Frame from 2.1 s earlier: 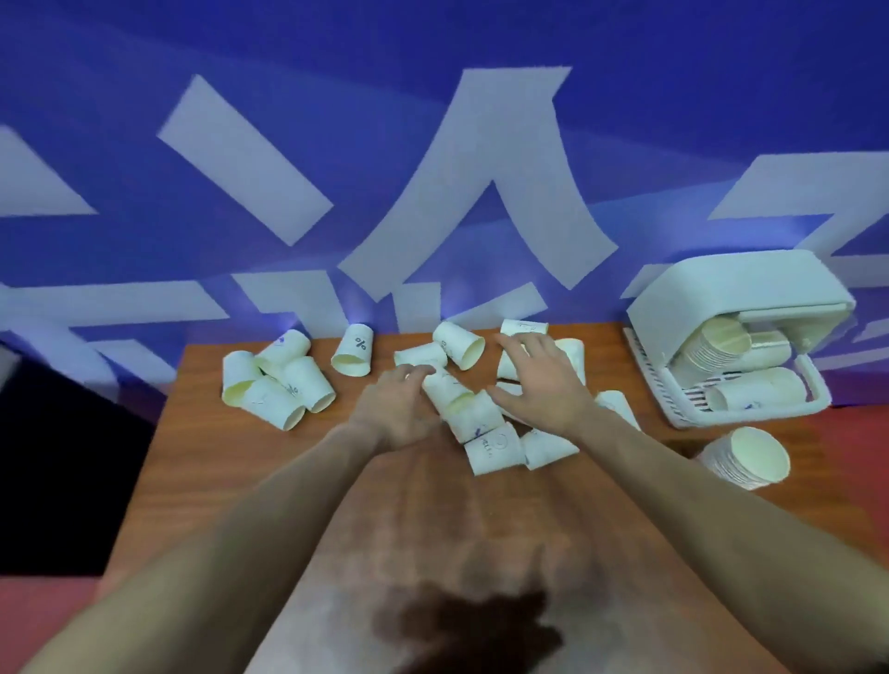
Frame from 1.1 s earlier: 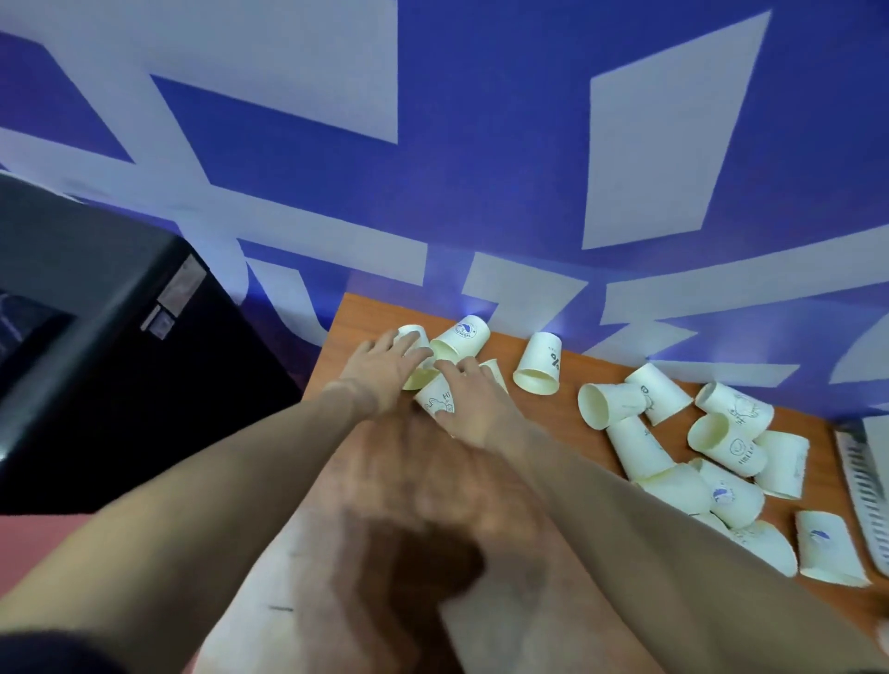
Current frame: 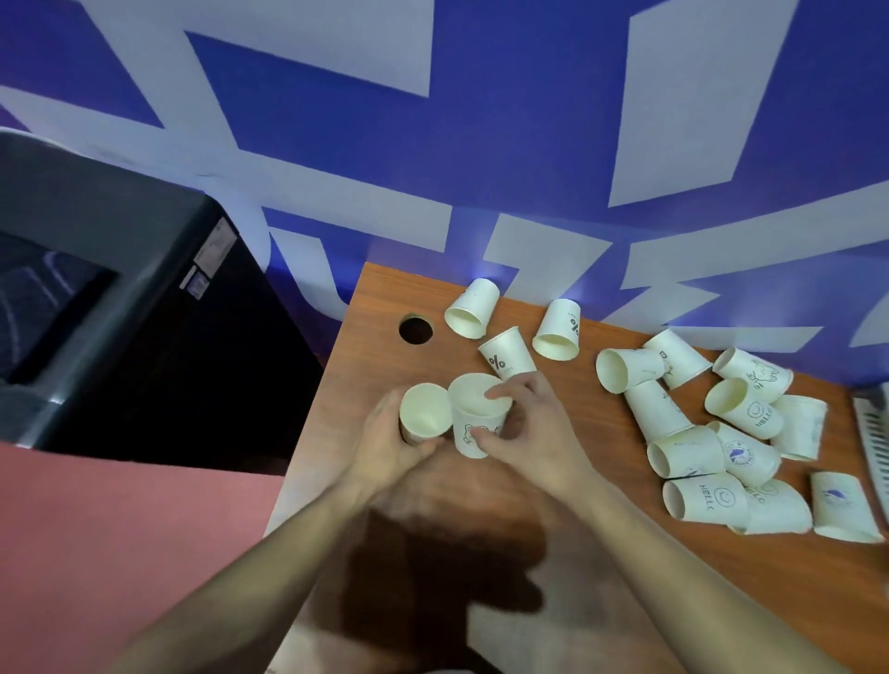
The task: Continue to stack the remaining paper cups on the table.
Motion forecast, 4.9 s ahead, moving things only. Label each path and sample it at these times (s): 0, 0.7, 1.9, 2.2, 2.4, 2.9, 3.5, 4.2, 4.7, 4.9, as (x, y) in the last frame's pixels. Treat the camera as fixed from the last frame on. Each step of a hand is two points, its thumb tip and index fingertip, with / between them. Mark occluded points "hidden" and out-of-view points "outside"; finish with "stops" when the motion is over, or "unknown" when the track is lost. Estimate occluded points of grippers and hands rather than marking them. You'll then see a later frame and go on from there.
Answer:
white paper cup (base of nested stack): (425, 413) (432, 451) (443, 451) (440, 458) (440, 458) (445, 453) (444, 451) (447, 452) (447, 476) (444, 481)
white printed paper cup: (479, 413) (437, 444) hidden hidden hidden hidden hidden hidden hidden hidden
paper cup with percent sign: (508, 354) (508, 354) (470, 384) (459, 418) (442, 450) hidden hidden hidden hidden hidden
paper cup with blue logo: (472, 308) (472, 308) (472, 308) (472, 308) (472, 308) (472, 308) (484, 293) (486, 377) (450, 463) (444, 470)
left hand: (444, 442)/(426, 398) (454, 469)/(438, 424) (458, 477)/(437, 432) (463, 477)/(438, 434) (459, 479)/(437, 436) (458, 477)/(437, 431) (452, 478)/(434, 429) (460, 478)/(437, 434) (465, 498)/(443, 448) (466, 502)/(444, 453)
right hand: (475, 436)/(484, 398) (440, 482)/(452, 469) (471, 413)/(473, 363) (462, 459)/(464, 371) (463, 480)/(440, 411) (499, 440)/(456, 373) (480, 334)/(446, 308) (499, 355)/(504, 366) (464, 446)/(446, 428) (460, 452)/(450, 424)

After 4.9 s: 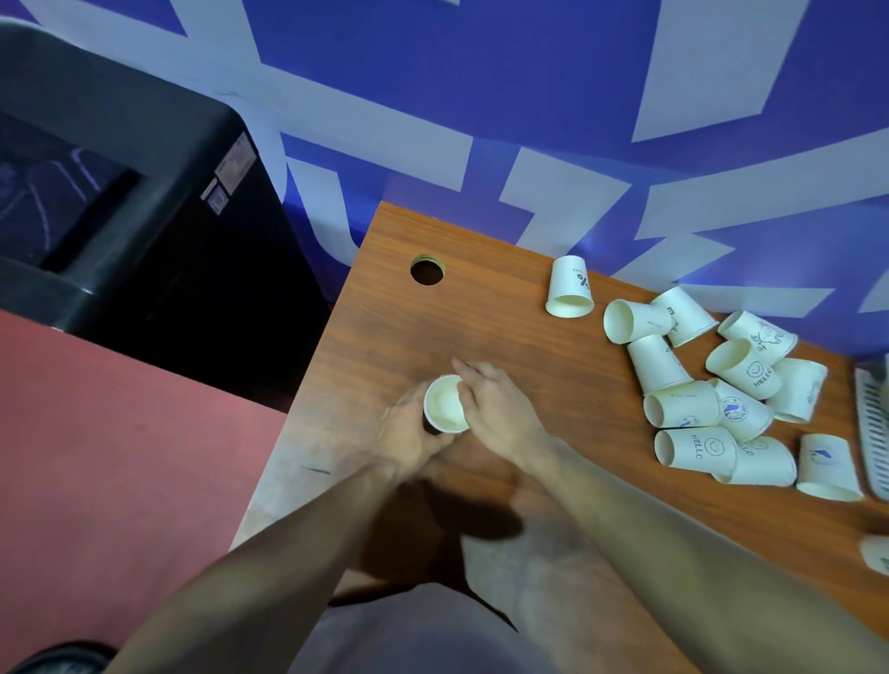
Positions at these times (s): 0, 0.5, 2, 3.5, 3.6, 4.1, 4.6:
white paper cup (base of nested stack): (446, 406) (479, 396) (489, 392) (604, 435) stops
paper cup with percent sign: (569, 286) (569, 286) (527, 389) hidden hidden hidden hidden
paper cup with cartoon drawing: (657, 363) (657, 363) (657, 363) (657, 363) (659, 362) (695, 415) (625, 440)
left hand: (466, 430)/(447, 386) (492, 424)/(473, 378) (506, 417)/(483, 375) (615, 465)/(597, 416) (615, 466)/(595, 416) (620, 467)/(600, 424) (631, 469)/(592, 413)
right hand: (463, 382)/(455, 358) (555, 316)/(569, 295) (524, 421)/(526, 360) (649, 379)/(677, 363) (654, 386)/(675, 368) (699, 451)/(698, 388) (621, 465)/(608, 394)

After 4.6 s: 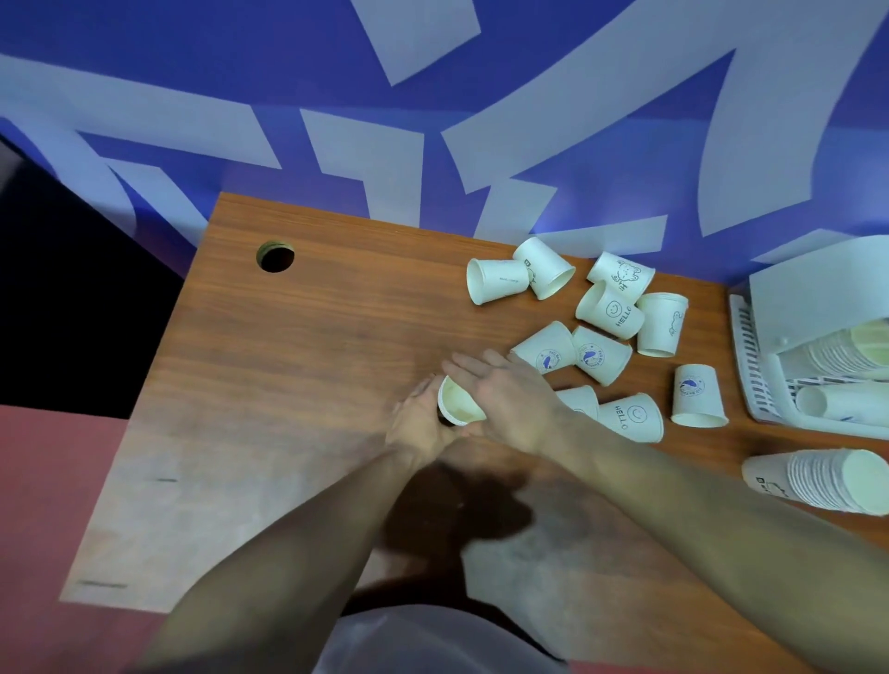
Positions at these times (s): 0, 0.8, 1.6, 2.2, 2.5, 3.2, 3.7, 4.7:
white paper cup (base of nested stack): (457, 403) (464, 400) (466, 400) (456, 403) (465, 401) (490, 421) (479, 428) (488, 423)
paper cup with blue logo: (545, 349) (527, 334) (505, 341) (462, 399) (467, 399) hidden hidden hidden
HELLO smiley paper cup: (578, 402) (578, 402) (578, 402) (578, 402) (578, 402) (558, 381) (511, 426) hidden
left hand: (483, 428)/(452, 378) (470, 429)/(448, 378) (476, 428)/(458, 383) (462, 419)/(456, 380) (481, 430)/(453, 384) (498, 453)/(474, 396) (494, 447)/(480, 399) (493, 454)/(471, 396)
right hand: (461, 424)/(442, 354) (531, 329)/(556, 328) (494, 365)/(495, 298) (446, 434)/(442, 365) (481, 422)/(471, 348) (566, 413)/(567, 354) (503, 461)/(480, 396) (621, 397)/(661, 376)

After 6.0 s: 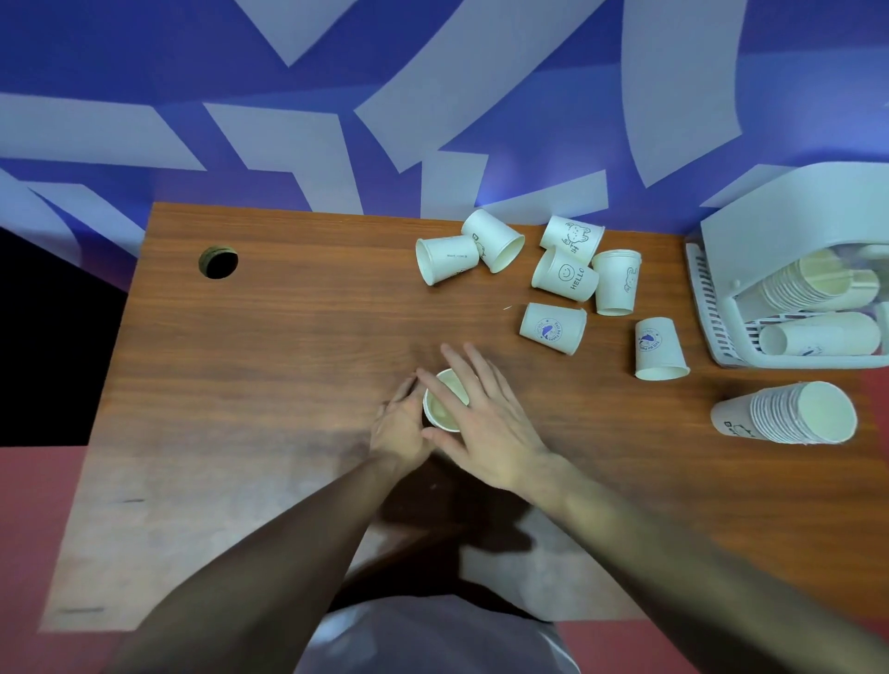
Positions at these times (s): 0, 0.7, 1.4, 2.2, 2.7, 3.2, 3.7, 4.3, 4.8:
white paper cup (base of nested stack): (443, 403) (452, 404) (452, 403) (439, 409) (451, 403) (429, 372) (429, 370) (416, 427) (422, 434)
paper cup with blue logo: (553, 328) (545, 326) (498, 321) (442, 402) (451, 401) hidden hidden hidden hidden
white paper cup with small text: (447, 258) (447, 258) (447, 258) (447, 258) (447, 258) (431, 257) (420, 261) (413, 422) (423, 434)
left hand: (442, 425)/(436, 379) (459, 433)/(437, 379) (461, 434)/(437, 376) (439, 428)/(432, 375) (457, 421)/(437, 370) (438, 386)/(409, 345) (438, 387)/(410, 346) (425, 440)/(408, 400) (421, 462)/(407, 396)
right hand: (428, 429)/(425, 372) (541, 346)/(554, 290) (501, 353)/(512, 299) (434, 440)/(418, 374) (416, 340)/(408, 302) (444, 276)/(397, 241) (420, 285)/(400, 233) (401, 444)/(391, 388) (413, 471)/(406, 399)

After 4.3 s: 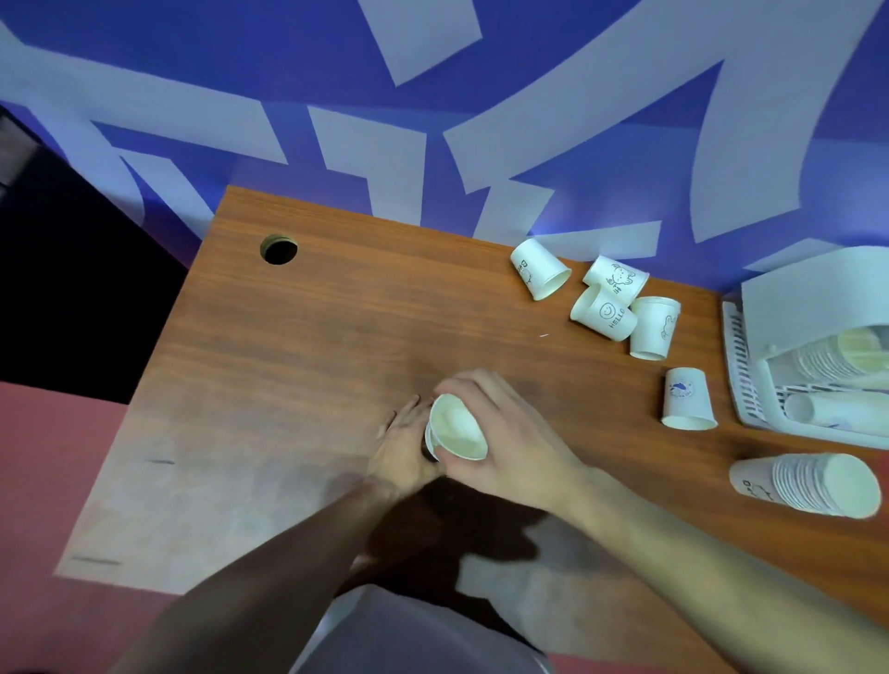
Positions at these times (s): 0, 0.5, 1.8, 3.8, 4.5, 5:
white paper cup (base of nested stack): (444, 435) (451, 443) (473, 385) (492, 448) (592, 432) (586, 440)
paper cup with cartoon and lettering: (540, 268) (540, 268) (532, 271) (495, 447) hidden hidden
left hand: (453, 449)/(439, 408) (448, 470)/(440, 404) (478, 402)/(455, 358) (494, 481)/(476, 421) (587, 456)/(574, 398) (584, 467)/(571, 405)
right hand: (445, 447)/(442, 392) (444, 476)/(445, 406) (530, 302)/(549, 264) (514, 409)/(526, 356) (665, 400)/(714, 384) (661, 408)/(700, 385)

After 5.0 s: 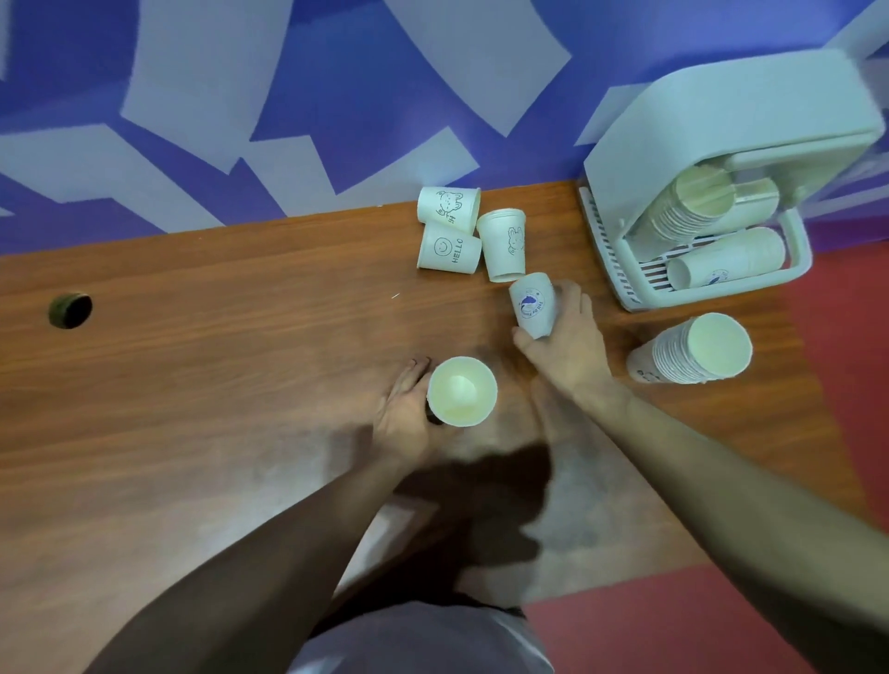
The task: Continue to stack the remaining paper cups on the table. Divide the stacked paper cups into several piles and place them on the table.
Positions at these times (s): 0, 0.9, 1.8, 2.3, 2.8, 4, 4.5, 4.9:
white paper cup (base of nested stack): (460, 392) (423, 459) (435, 477) (654, 460) (753, 419) (788, 405) hidden hidden
paper cup with blue logo: (533, 304) (436, 454) (458, 440) hidden hidden hidden hidden hidden
HELLO smiley paper cup: (449, 249) (449, 249) (449, 249) (449, 249) (449, 249) (449, 249) (434, 247) (420, 264)
left hand: (463, 421)/(435, 361) (436, 471)/(418, 413) (448, 498)/(443, 441) (556, 455)/(526, 368) (626, 423)/(588, 357) (430, 341)/(394, 279) (427, 299)/(393, 253) (422, 304)/(378, 272)
right hand: (515, 333)/(552, 292) (412, 511)/(412, 436) (439, 513)/(429, 428) (630, 478)/(665, 392) (714, 435)/(757, 376) (496, 305)/(514, 239) (450, 274)/(434, 216) (430, 293)/(429, 220)

